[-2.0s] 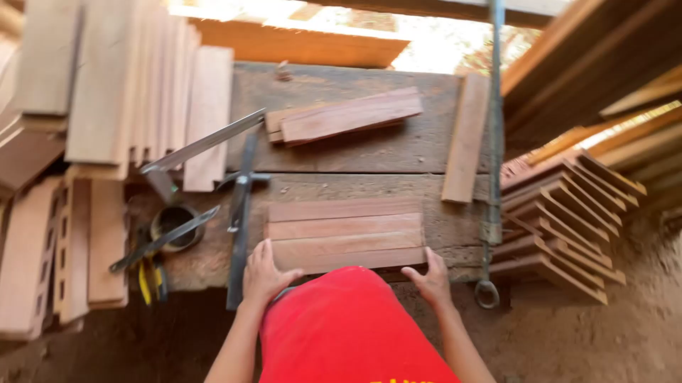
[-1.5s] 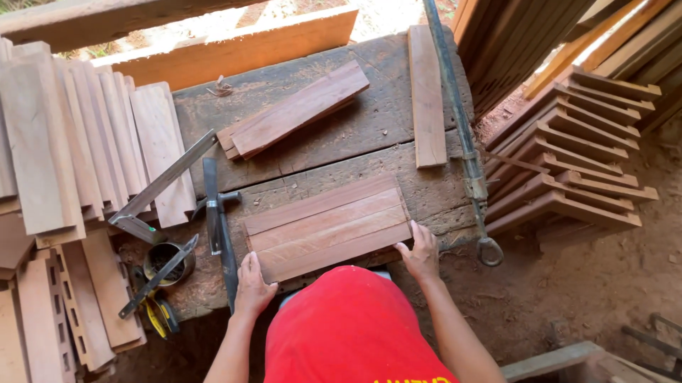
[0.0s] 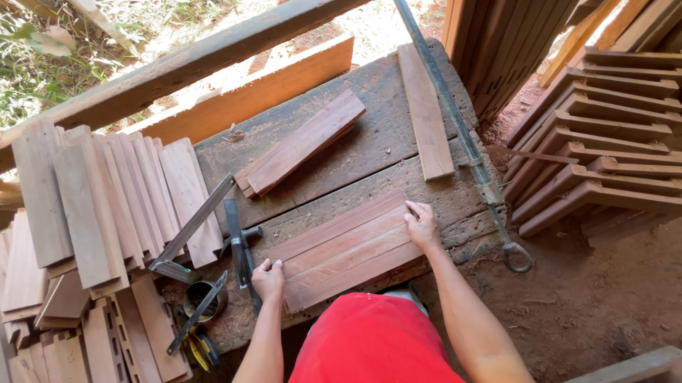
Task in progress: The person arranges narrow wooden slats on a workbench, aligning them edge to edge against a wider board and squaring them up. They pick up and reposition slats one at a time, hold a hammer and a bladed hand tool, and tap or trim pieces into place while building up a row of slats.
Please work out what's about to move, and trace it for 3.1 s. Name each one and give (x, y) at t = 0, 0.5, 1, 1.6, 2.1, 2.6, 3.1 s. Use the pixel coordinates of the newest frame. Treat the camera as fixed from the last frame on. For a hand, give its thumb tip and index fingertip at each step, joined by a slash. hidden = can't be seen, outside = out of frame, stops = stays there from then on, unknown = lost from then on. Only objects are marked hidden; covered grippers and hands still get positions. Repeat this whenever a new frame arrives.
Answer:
pinkish narrow wooden slat: (355, 273) (355, 273) (346, 273) (335, 266) (301, 282) (336, 265) (341, 280)
left hand: (280, 262)/(270, 259) (249, 300)/(239, 292) (322, 311)/(301, 269) (324, 299)/(296, 254) (283, 276)/(272, 258) (341, 299)/(318, 265) (292, 294)/(275, 281)
right hand: (405, 218)/(406, 203) (424, 222)/(430, 210) (318, 250)/(310, 218) (319, 240)/(314, 213) (315, 231)/(312, 216) (388, 223)/(395, 205) (420, 247)/(423, 234)

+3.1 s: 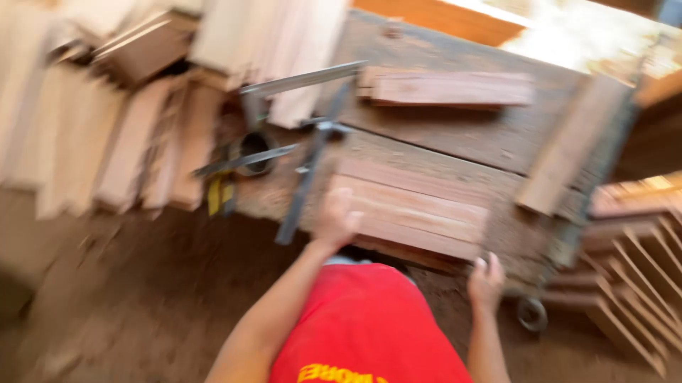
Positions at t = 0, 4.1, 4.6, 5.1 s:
pale narrow wooden slat: hidden (25, 89) (361, 293) outside
left hand: (357, 214)/(349, 191) outside (8, 117)/outside unknown
right hand: (481, 262)/(490, 254) (71, 194)/(101, 151) (286, 345)/(318, 343) (404, 369)/(403, 367)

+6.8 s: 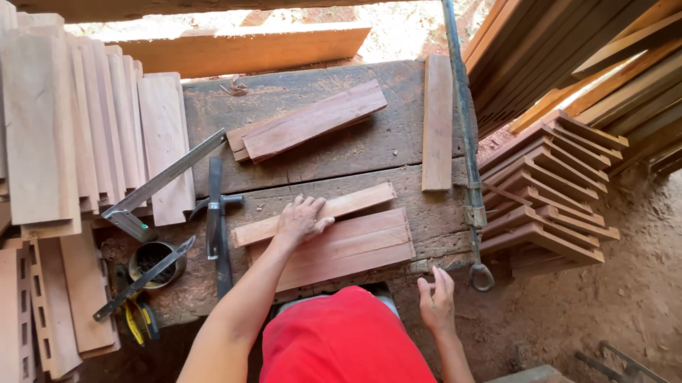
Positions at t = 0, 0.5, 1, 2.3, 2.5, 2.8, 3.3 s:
pale narrow wooden slat: (314, 214) (327, 209) (329, 209) (326, 208) (322, 207) (319, 208) (326, 208)
left hand: (331, 220)/(321, 202) (336, 221)/(332, 201) (335, 222)/(333, 201) (342, 215)/(323, 189) (341, 216)/(322, 190) (340, 219)/(322, 193) (291, 251)/(277, 223)
right hand: (420, 284)/(433, 270) (399, 222)/(407, 207) (395, 219)/(403, 205) (398, 204)/(401, 193) (401, 204)/(404, 194) (395, 208)/(408, 195) (401, 342)/(404, 332)

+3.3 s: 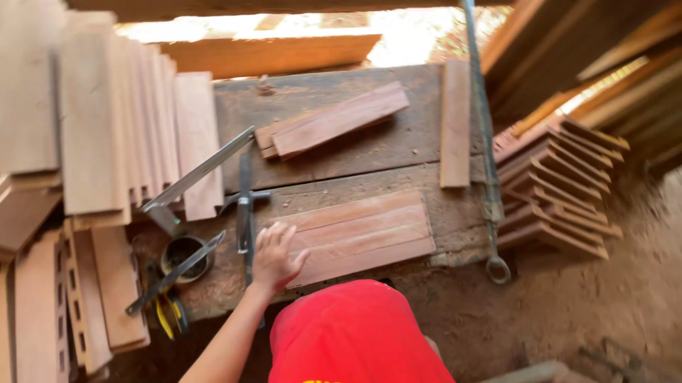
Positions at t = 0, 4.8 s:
left hand: (309, 254)/(296, 227) outside
right hand: (412, 342)/(414, 332) (267, 358)/(265, 338)

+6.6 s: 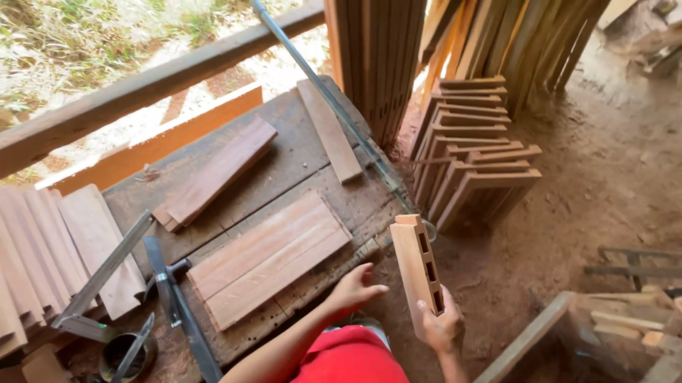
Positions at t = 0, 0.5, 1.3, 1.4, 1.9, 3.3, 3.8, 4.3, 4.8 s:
pinkish narrow wooden slat: (283, 280) (283, 280) (283, 280) (283, 280) (283, 280) (283, 280) (281, 295) (274, 292) (275, 292)
wide mortised wooden board: (417, 274) (382, 245) (335, 204) (339, 207) (334, 216) (345, 217) (346, 210) (342, 209) (340, 210)
left hand: (382, 292)/(369, 268) (372, 251)/(373, 245) (299, 275)/(268, 243) (302, 265)/(271, 237) (299, 263)/(273, 241) (298, 270)/(272, 247) (290, 309)/(284, 285) (291, 301)/(283, 282) (288, 301)/(278, 283)
right hand: (424, 307)/(439, 286) (390, 265)/(399, 248) (337, 221)/(348, 201) (338, 226)/(349, 206) (328, 235)/(340, 215) (339, 249)/(352, 217) (353, 237)/(359, 211) (348, 254)/(360, 215) (347, 257)/(358, 218)

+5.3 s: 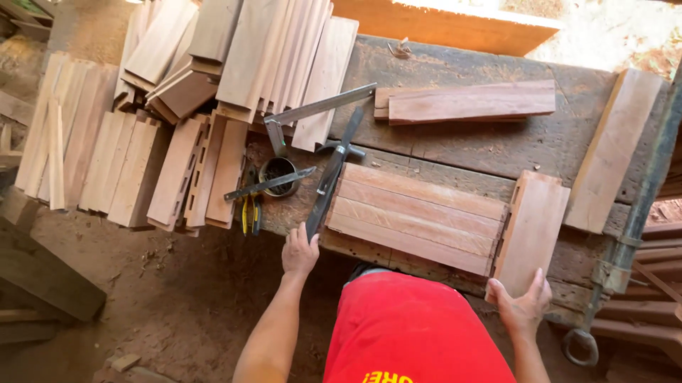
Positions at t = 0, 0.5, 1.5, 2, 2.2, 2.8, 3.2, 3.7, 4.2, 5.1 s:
pinkish narrow wooden slat: (408, 240) (408, 240) (437, 261) (426, 261) (431, 263) (431, 258) stops
tan narrow wooden slat: (413, 224) (413, 224) (413, 224) (413, 224) (413, 224) (413, 224) (413, 224) (422, 231) (427, 227) (417, 234)
wide mortised wooden board: (530, 238) (525, 233) (564, 248) (558, 248) (554, 241) (548, 241) stops
left hand: (316, 235)/(302, 222) (337, 234)/(326, 214) (381, 260)/(387, 245) (404, 267)/(418, 246) (420, 273)/(434, 251) (425, 271)/(440, 250) (426, 273)/(441, 249) (401, 240)/(400, 213) (379, 226)/(354, 195) (358, 217)/(345, 210)
right hand: (494, 279)/(543, 272) (472, 277)/(499, 261) (469, 293)/(488, 286) (545, 297)/(590, 295) (536, 287)/(578, 283) (531, 288)/(572, 280) (529, 288)/(567, 280) (532, 291)/(571, 283) (533, 286)/(573, 277) (490, 257)/(506, 239)

